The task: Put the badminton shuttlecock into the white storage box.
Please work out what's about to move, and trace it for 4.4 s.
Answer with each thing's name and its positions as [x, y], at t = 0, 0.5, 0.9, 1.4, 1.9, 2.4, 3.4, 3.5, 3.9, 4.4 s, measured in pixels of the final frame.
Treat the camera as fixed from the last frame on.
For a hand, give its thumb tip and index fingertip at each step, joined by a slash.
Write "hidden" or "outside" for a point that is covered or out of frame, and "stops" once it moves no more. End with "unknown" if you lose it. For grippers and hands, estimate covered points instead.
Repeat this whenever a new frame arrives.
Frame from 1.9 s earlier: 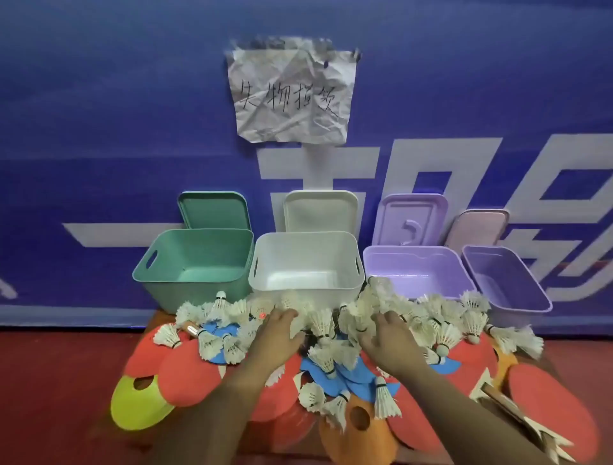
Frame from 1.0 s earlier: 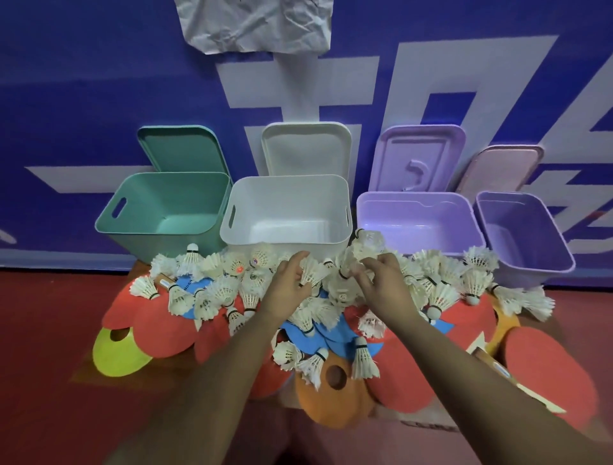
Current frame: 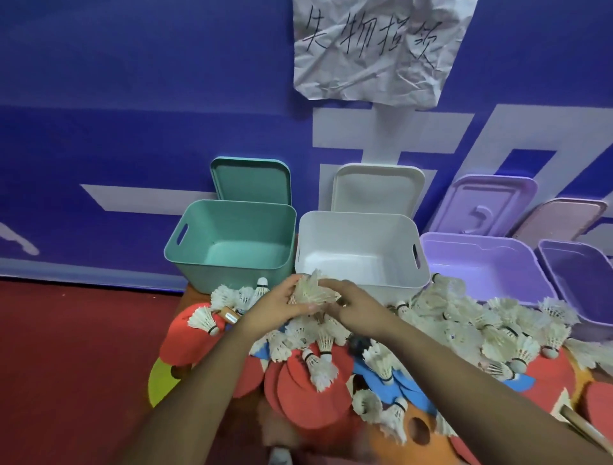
white shuttlecock: [305, 292] [295, 258] [305, 253] [317, 239] [333, 262] [327, 274] [327, 274] [327, 274] hidden hidden
white shuttlecock: [318, 290] [307, 255] [314, 251] [326, 237] [339, 262] [335, 272] [335, 272] [335, 272] hidden hidden
white shuttlecock: hidden [337, 297] [351, 250] [358, 226] [348, 259] [362, 272] hidden hidden hidden hidden
white shuttlecock: hidden hidden hidden hidden hidden [328, 305] [324, 293] [328, 296] [347, 282] [355, 287]
white shuttlecock: hidden hidden hidden hidden hidden hidden [370, 277] [374, 263] [361, 279] [371, 286]
left hand: [318, 307]/[316, 281] [299, 272]/[301, 250] [312, 265]/[311, 246] [329, 249]/[325, 229] [333, 270]/[328, 255] [322, 293]/[325, 290] [319, 285]/[320, 290] [326, 287]/[328, 285] [348, 277]/[355, 265] [367, 299]/[362, 278]
right hand: [323, 302]/[315, 289] [336, 305]/[340, 309] [367, 251]/[367, 259] [377, 222]/[379, 234] [356, 259]/[355, 257] [372, 291]/[371, 288] [386, 281]/[384, 285] [392, 269]/[390, 274] [370, 281]/[375, 289] [398, 315]/[396, 311]

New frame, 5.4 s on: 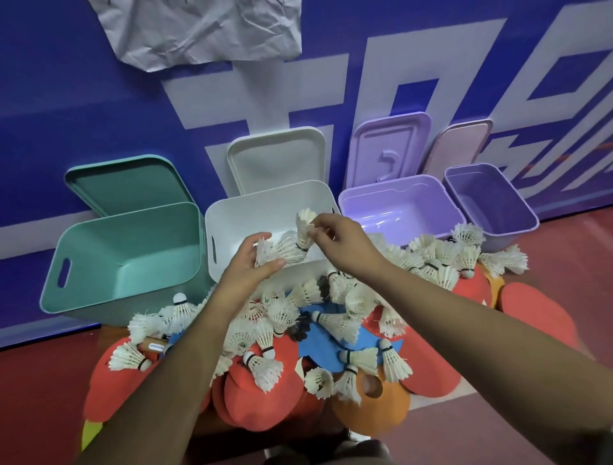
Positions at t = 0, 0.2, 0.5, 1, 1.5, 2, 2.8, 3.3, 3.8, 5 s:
white shuttlecock: [269, 252] [266, 233] [266, 244] hidden hidden hidden hidden hidden hidden hidden
white shuttlecock: [289, 248] [285, 232] [278, 246] hidden hidden hidden hidden hidden hidden hidden
white shuttlecock: [306, 227] [299, 214] [290, 235] [275, 246] stops
black shuttlecock: [300, 326] [300, 326] [300, 326] [300, 326] [301, 322] [302, 317] [294, 286] [310, 279] [317, 290] [253, 259]
white shuttlecock: hidden hidden hidden hidden hidden [350, 291] [314, 271] [330, 273] [334, 287] [268, 252]
white shuttlecock: hidden hidden hidden hidden hidden hidden hidden hidden [365, 285] [297, 252]
left hand: [286, 261]/[275, 237] [283, 241]/[275, 219] [280, 254]/[269, 230] [288, 255]/[288, 247] [314, 310]/[317, 285] [297, 316]/[296, 299] [292, 278]/[291, 286] [336, 295]/[325, 266] [342, 304]/[323, 272] [275, 274]/[268, 243]
right hand: [313, 228]/[313, 239] [304, 210]/[307, 222] [295, 227]/[293, 230] [315, 245]/[315, 238] [365, 308]/[363, 297] [367, 290]/[362, 289] [329, 259]/[332, 257] [353, 256]/[349, 265] [389, 320]/[380, 310] [318, 243]/[312, 241]

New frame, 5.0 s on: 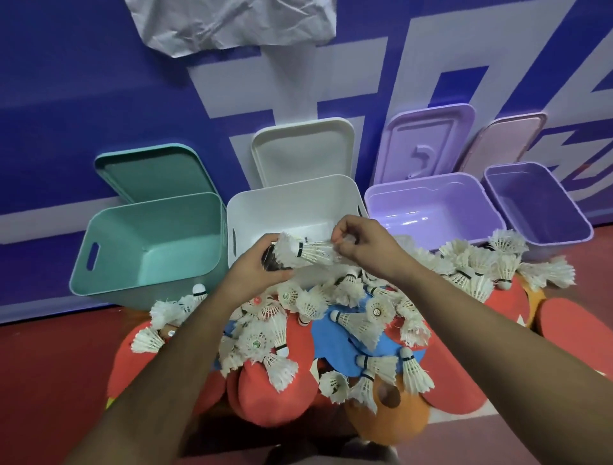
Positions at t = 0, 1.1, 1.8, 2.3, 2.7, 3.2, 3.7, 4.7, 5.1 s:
white shuttlecock: hidden hidden [316, 310] [316, 313] [356, 324] [340, 338] [330, 332] [341, 322] [345, 322]
white shuttlecock: hidden hidden hidden [368, 283] [359, 307] [333, 316] [328, 313] [347, 307] [349, 306]
white shuttlecock: hidden hidden hidden hidden hidden [362, 314] [369, 293] [357, 301] [359, 299]
white shuttlecock: hidden hidden hidden hidden hidden hidden hidden [408, 329] [409, 300]
left hand: [294, 274]/[289, 241] [269, 265]/[272, 255] [318, 326]/[305, 321] [322, 325]/[307, 297] [358, 334]/[348, 306] [341, 350]/[321, 321] [332, 344]/[319, 316] [338, 340]/[338, 310] [342, 337]/[338, 307]
right hand: [341, 244]/[335, 243] [313, 255]/[314, 250] [370, 327]/[368, 319] [377, 284]/[376, 289] [366, 305]/[364, 304] [369, 322]/[380, 334] [384, 294]/[394, 301] [425, 338]/[420, 332] [431, 288]/[429, 293]

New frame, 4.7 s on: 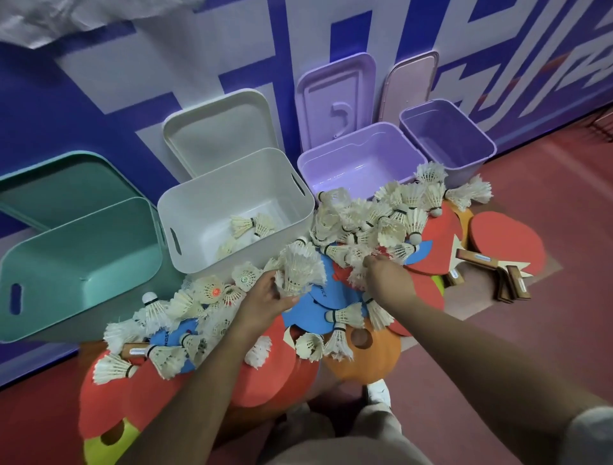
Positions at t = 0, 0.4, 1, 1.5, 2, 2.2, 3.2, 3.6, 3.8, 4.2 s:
white shuttlecock: [290, 279] [293, 277] [200, 244] [199, 225] [212, 234] [212, 234] hidden hidden hidden hidden
white shuttlecock: [299, 268] [300, 265] [224, 235] [222, 226] hidden hidden hidden hidden hidden hidden
white shuttlecock: [306, 259] [307, 257] [237, 227] [232, 224] hidden hidden hidden hidden hidden hidden
white shuttlecock: [362, 273] [350, 243] [256, 220] [237, 219] hidden hidden hidden hidden hidden hidden
white shuttlecock: hidden hidden hidden hidden hidden hidden [301, 249] [283, 265] [287, 270] [279, 286]
white shuttlecock: hidden hidden [366, 280] [366, 280] [366, 280] [366, 280] [365, 277] [328, 237] [312, 238] [314, 233]
left hand: [298, 300]/[291, 273] [300, 296]/[290, 269] [220, 260]/[205, 232] [214, 242]/[206, 216] [214, 232]/[212, 228] [253, 262]/[253, 257] [292, 255]/[292, 256] [276, 264]/[282, 271] [273, 261]/[280, 270] [269, 253]/[282, 265]
right hand: [378, 276]/[373, 273] [366, 225]/[365, 230] [275, 214]/[272, 214] [228, 209]/[243, 211] [255, 220]/[258, 211] [292, 228]/[293, 225] [378, 279]/[373, 273] [346, 236]/[337, 229] [331, 233]/[319, 224] [329, 224]/[318, 215]

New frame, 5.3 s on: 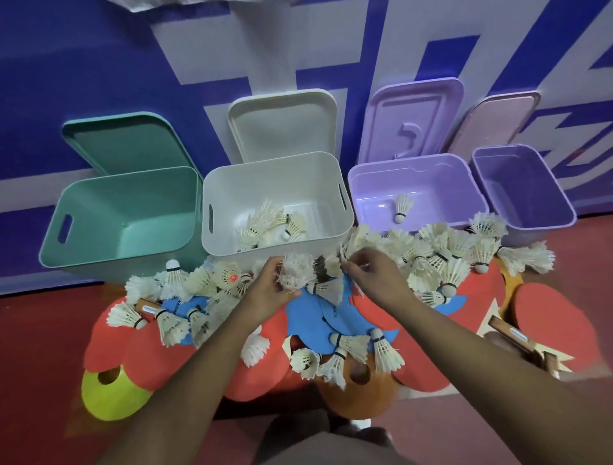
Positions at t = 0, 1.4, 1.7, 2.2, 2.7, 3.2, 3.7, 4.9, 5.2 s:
white shuttlecock: [291, 275] [323, 297] [331, 309] [323, 304] [269, 250] [252, 215] hidden hidden hidden
white shuttlecock: [300, 268] [330, 289] [338, 302] [330, 296] [281, 242] [262, 213] hidden hidden hidden
white shuttlecock: [337, 264] [345, 272] [350, 284] [346, 278] [303, 235] [273, 210] hidden hidden hidden
white shuttlecock: [385, 352] [385, 352] [381, 351] [398, 308] [329, 238] [285, 208] hidden hidden hidden
white shuttlecock: [402, 207] [402, 207] [402, 207] [402, 207] [402, 207] [402, 207] hidden [406, 209] [402, 151]
white shuttlecock: hidden hidden hidden hidden hidden hidden hidden [381, 194] [355, 179]
left hand: [300, 295]/[295, 263] [329, 315]/[325, 282] [338, 331]/[331, 294] [333, 322]/[323, 286] [277, 269]/[275, 229] [251, 229]/[249, 206] [309, 229]/[310, 220] [385, 199]/[385, 194] [368, 184]/[349, 162]
right hand: [344, 261]/[349, 268] [384, 324]/[401, 330] [381, 347]/[394, 350] [403, 306]/[412, 312] [331, 251]/[328, 219] [288, 216]/[288, 191] [368, 209]/[368, 198] [416, 198]/[413, 200] [416, 149]/[422, 152]

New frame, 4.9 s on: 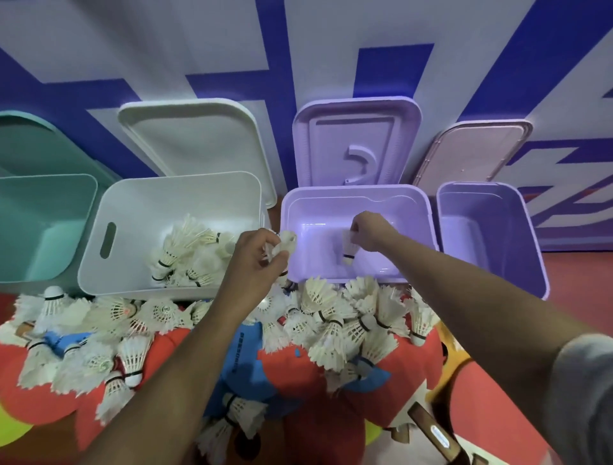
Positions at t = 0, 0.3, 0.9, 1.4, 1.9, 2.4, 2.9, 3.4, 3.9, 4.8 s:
white shuttlecock: [350, 246] [318, 192] [161, 252] hidden hidden hidden hidden hidden hidden hidden
white shuttlecock: [280, 246] [249, 224] [140, 257] hidden hidden hidden hidden hidden hidden hidden
white shuttlecock: hidden [265, 302] [265, 302] [265, 302] [270, 308] [236, 312] [249, 333] [216, 348] [193, 362] [171, 357]
white shuttlecock: hidden hidden hidden hidden [314, 307] [302, 298] [252, 346] [227, 344] [204, 360] [178, 355]
white shuttlecock: hidden hidden hidden hidden hidden [243, 398] [243, 398] [249, 403] [239, 384] [186, 352]
left hand: [286, 253]/[284, 248] [263, 233]/[244, 200] [151, 272]/[156, 243] [203, 312]/[214, 306] [243, 320]/[255, 315] [230, 326]/[224, 327] [253, 358]/[257, 321] [214, 378]/[216, 336] [195, 389]/[197, 349] [179, 385]/[180, 341]
right hand: [360, 236]/[359, 237] [332, 193]/[340, 197] [162, 263]/[165, 266] [282, 312]/[288, 296] [318, 330]/[330, 305] [314, 307]/[318, 317] [266, 347]/[267, 363] [267, 380]/[282, 413] [259, 386]/[264, 402] [251, 358]/[256, 385]

